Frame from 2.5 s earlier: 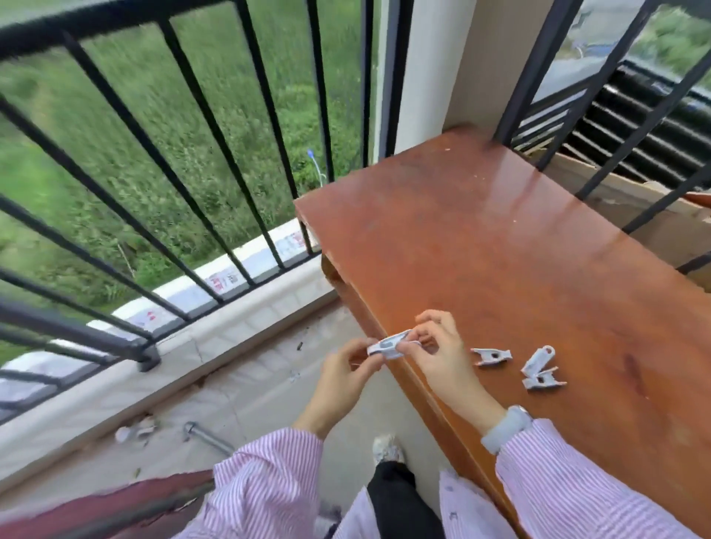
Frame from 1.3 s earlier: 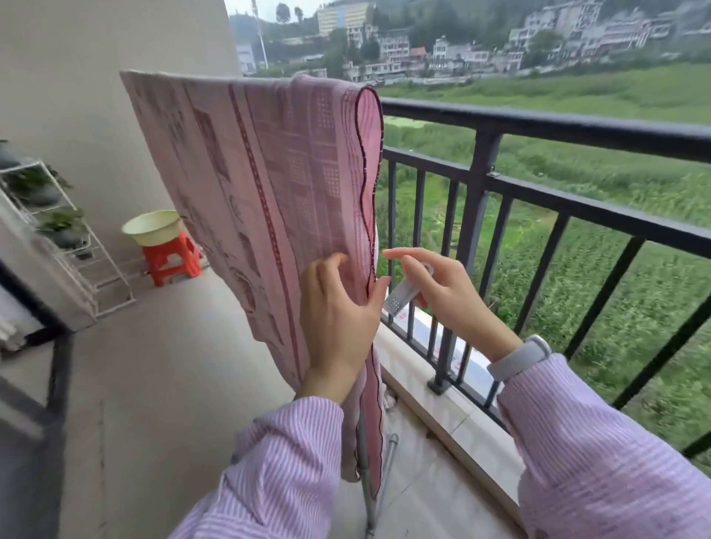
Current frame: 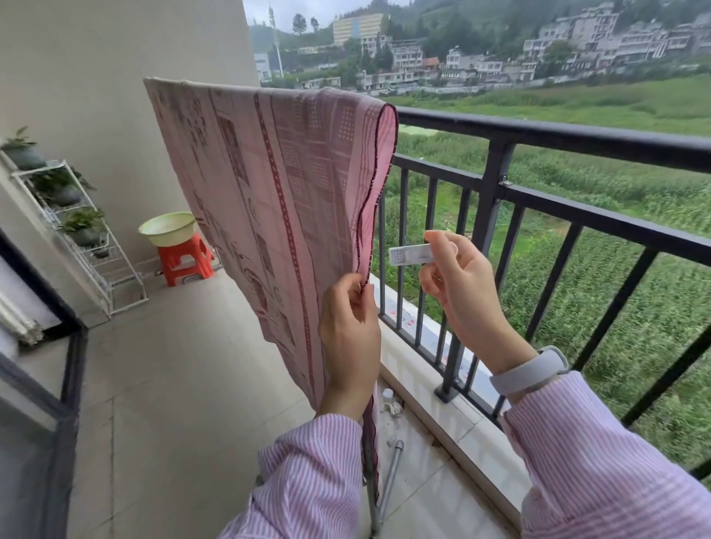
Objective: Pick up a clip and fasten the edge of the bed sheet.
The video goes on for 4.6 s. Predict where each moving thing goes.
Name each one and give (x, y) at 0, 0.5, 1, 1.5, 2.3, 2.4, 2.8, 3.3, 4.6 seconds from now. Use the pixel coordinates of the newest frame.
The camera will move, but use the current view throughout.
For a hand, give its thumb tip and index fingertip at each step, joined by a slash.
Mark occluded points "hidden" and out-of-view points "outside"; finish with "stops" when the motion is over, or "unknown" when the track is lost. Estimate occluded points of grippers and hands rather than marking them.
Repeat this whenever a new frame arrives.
white plastic clip: (420, 255) (417, 270) (391, 261) (395, 274) (395, 274) (395, 274) (395, 274) (395, 274) hidden
white plastic clip: outside outside outside outside outside outside outside (437, 518) (388, 444)
pink patterned bed sheet: (278, 217) (281, 214) (279, 215) (425, 524) (425, 524) (425, 524) (425, 524) (425, 524) (318, 309)
left hand: (367, 285)/(360, 274) (382, 287)/(382, 288) (385, 288)/(383, 289) (403, 365)/(404, 336) outside outside outside (382, 455)/(363, 442) (369, 454)/(376, 438)
right hand: (430, 235)/(419, 236) (425, 271)/(423, 266) (391, 253)/(403, 268) (441, 332)/(454, 307) outside outside outside (428, 523)/(433, 508) (378, 442)/(369, 425)

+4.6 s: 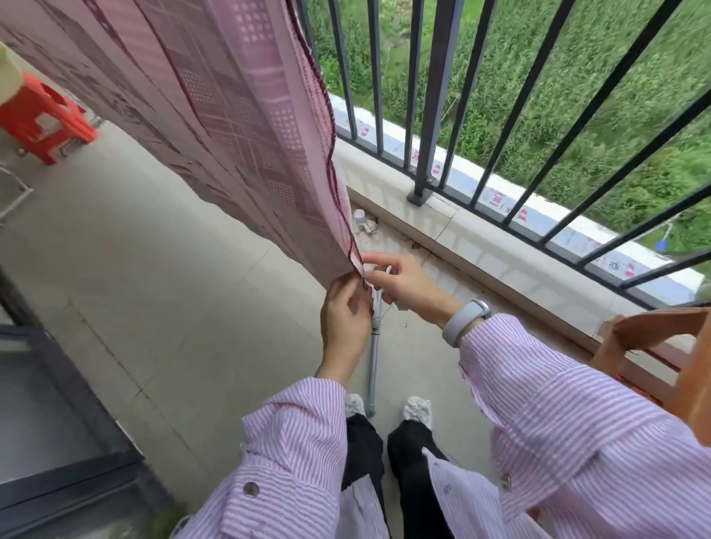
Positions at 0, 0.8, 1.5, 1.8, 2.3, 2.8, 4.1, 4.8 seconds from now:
white plastic clip: (386, 275) (390, 276) (403, 286) (391, 279) (373, 254) (373, 270) hidden (357, 266)
pink patterned bed sheet: (222, 111) (219, 75) (227, 83) (232, 83) (212, 79) (197, 67) outside outside
left hand: (362, 289)/(366, 269) (373, 225)/(340, 224) (354, 230)/(349, 258) (359, 224)/(352, 253) (357, 224)/(348, 245) (361, 223)/(350, 245) outside outside/(615, 517)
right hand: (370, 274)/(354, 259) (365, 265)/(373, 273) (404, 268)/(407, 267) (386, 293)/(398, 269) (378, 262)/(378, 249) (388, 280)/(388, 269) outside outside

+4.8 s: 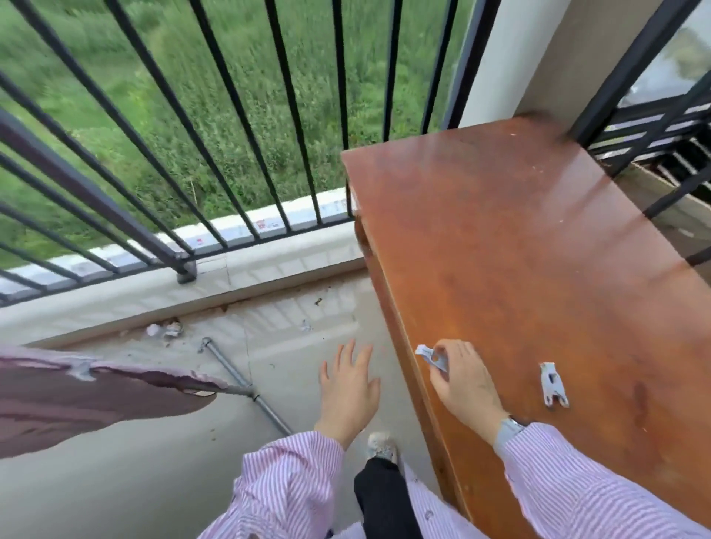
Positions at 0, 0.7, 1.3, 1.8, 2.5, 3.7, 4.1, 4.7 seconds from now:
white plastic clip: (432, 357) outside hidden hidden hidden hidden hidden hidden
left hand: (373, 370)/(367, 336) outside unknown
right hand: (433, 371)/(434, 355) outside unknown

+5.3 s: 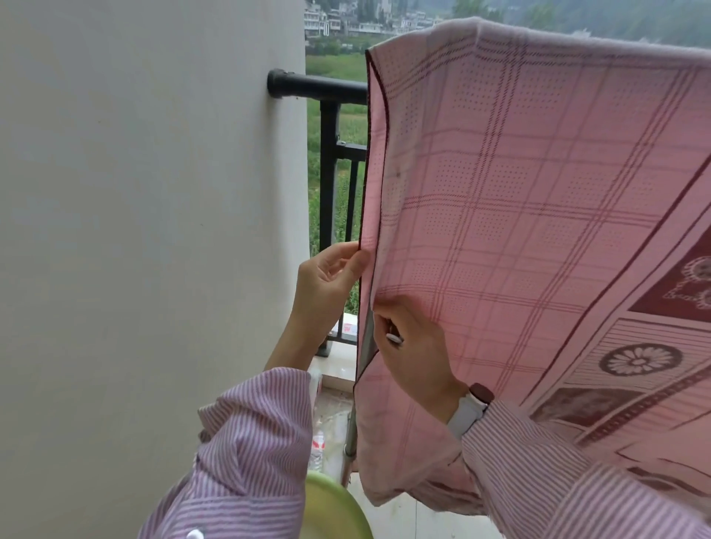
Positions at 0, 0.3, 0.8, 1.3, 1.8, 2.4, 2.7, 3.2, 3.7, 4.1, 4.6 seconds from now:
white plastic clip: (394, 337) (404, 336) (433, 311) (393, 226) (356, 235) (366, 239) stops
pink patterned bed sheet: (533, 256) (529, 259) (549, 268) (550, 294) (511, 305) outside stops
left hand: (369, 253)/(375, 242) (392, 267)/(373, 254) (376, 266)/(359, 272) (370, 263)/(368, 263) (357, 273)/(356, 267) (357, 285)/(349, 272) (541, 388)/(527, 344) outside outside unknown
right hand: (379, 312)/(372, 311) (383, 315)/(369, 292) (412, 307)/(404, 286) (383, 218)/(356, 172) (335, 219)/(331, 215) (412, 244)/(383, 213) (632, 375)/(616, 336) outside unknown

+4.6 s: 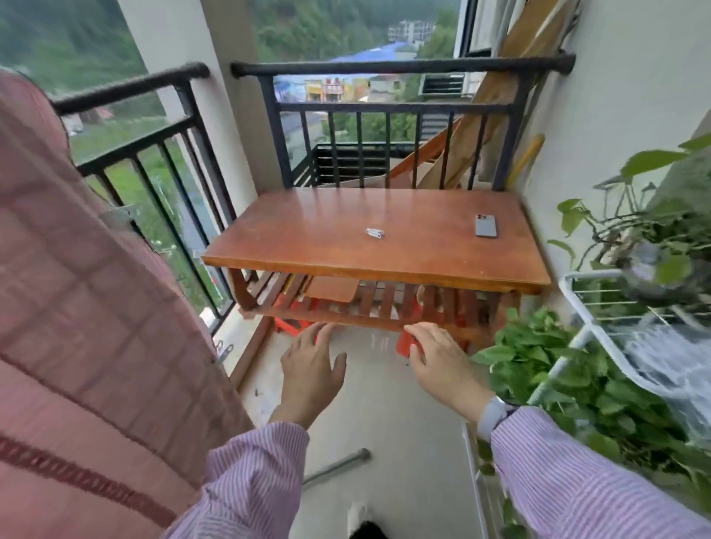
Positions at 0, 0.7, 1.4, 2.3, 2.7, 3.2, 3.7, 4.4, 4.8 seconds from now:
white plastic clip: (375, 233) (375, 233) (354, 233) (287, 475) outside hidden hidden hidden hidden
left hand: (340, 351)/(330, 320) (341, 255)/(334, 247) (337, 251)/(326, 244) outside unknown
right hand: (414, 344)/(406, 325) (378, 239)/(377, 236) (358, 234)/(355, 233) (293, 465)/(274, 482) outside unknown

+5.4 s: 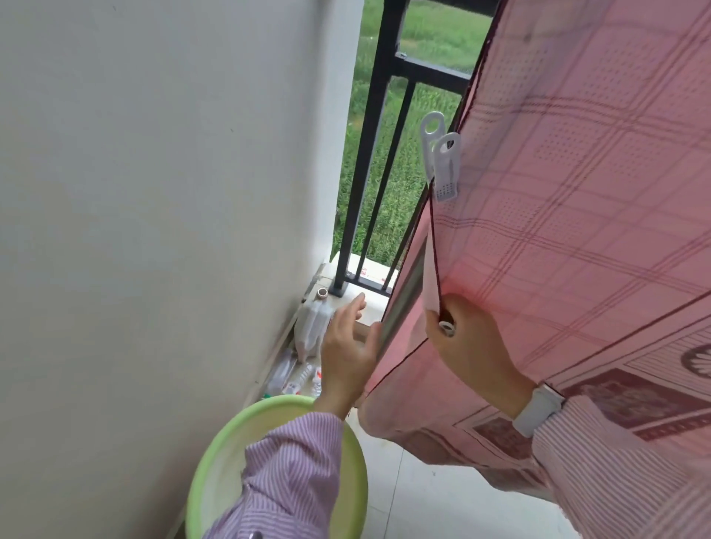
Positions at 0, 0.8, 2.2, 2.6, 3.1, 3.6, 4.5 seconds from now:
white plastic clip: (447, 327) (408, 356) (385, 333) (356, 310) (373, 313) (374, 317) hidden
pink patterned bed sheet: (567, 244) (543, 268) (574, 249) (573, 239) (569, 225) (581, 232) (586, 233)
left hand: (377, 321)/(370, 297) (374, 322)/(383, 313) (371, 330)/(377, 331) (366, 326)/(371, 338) (368, 325)/(374, 324) (367, 324)/(371, 323) (360, 327)/(360, 316)
right hand: (428, 311)/(435, 324) (395, 342)/(378, 311) (383, 329)/(375, 308) (370, 294)/(364, 293) (362, 284)/(374, 295) (382, 286)/(398, 306) (381, 322)/(370, 299)

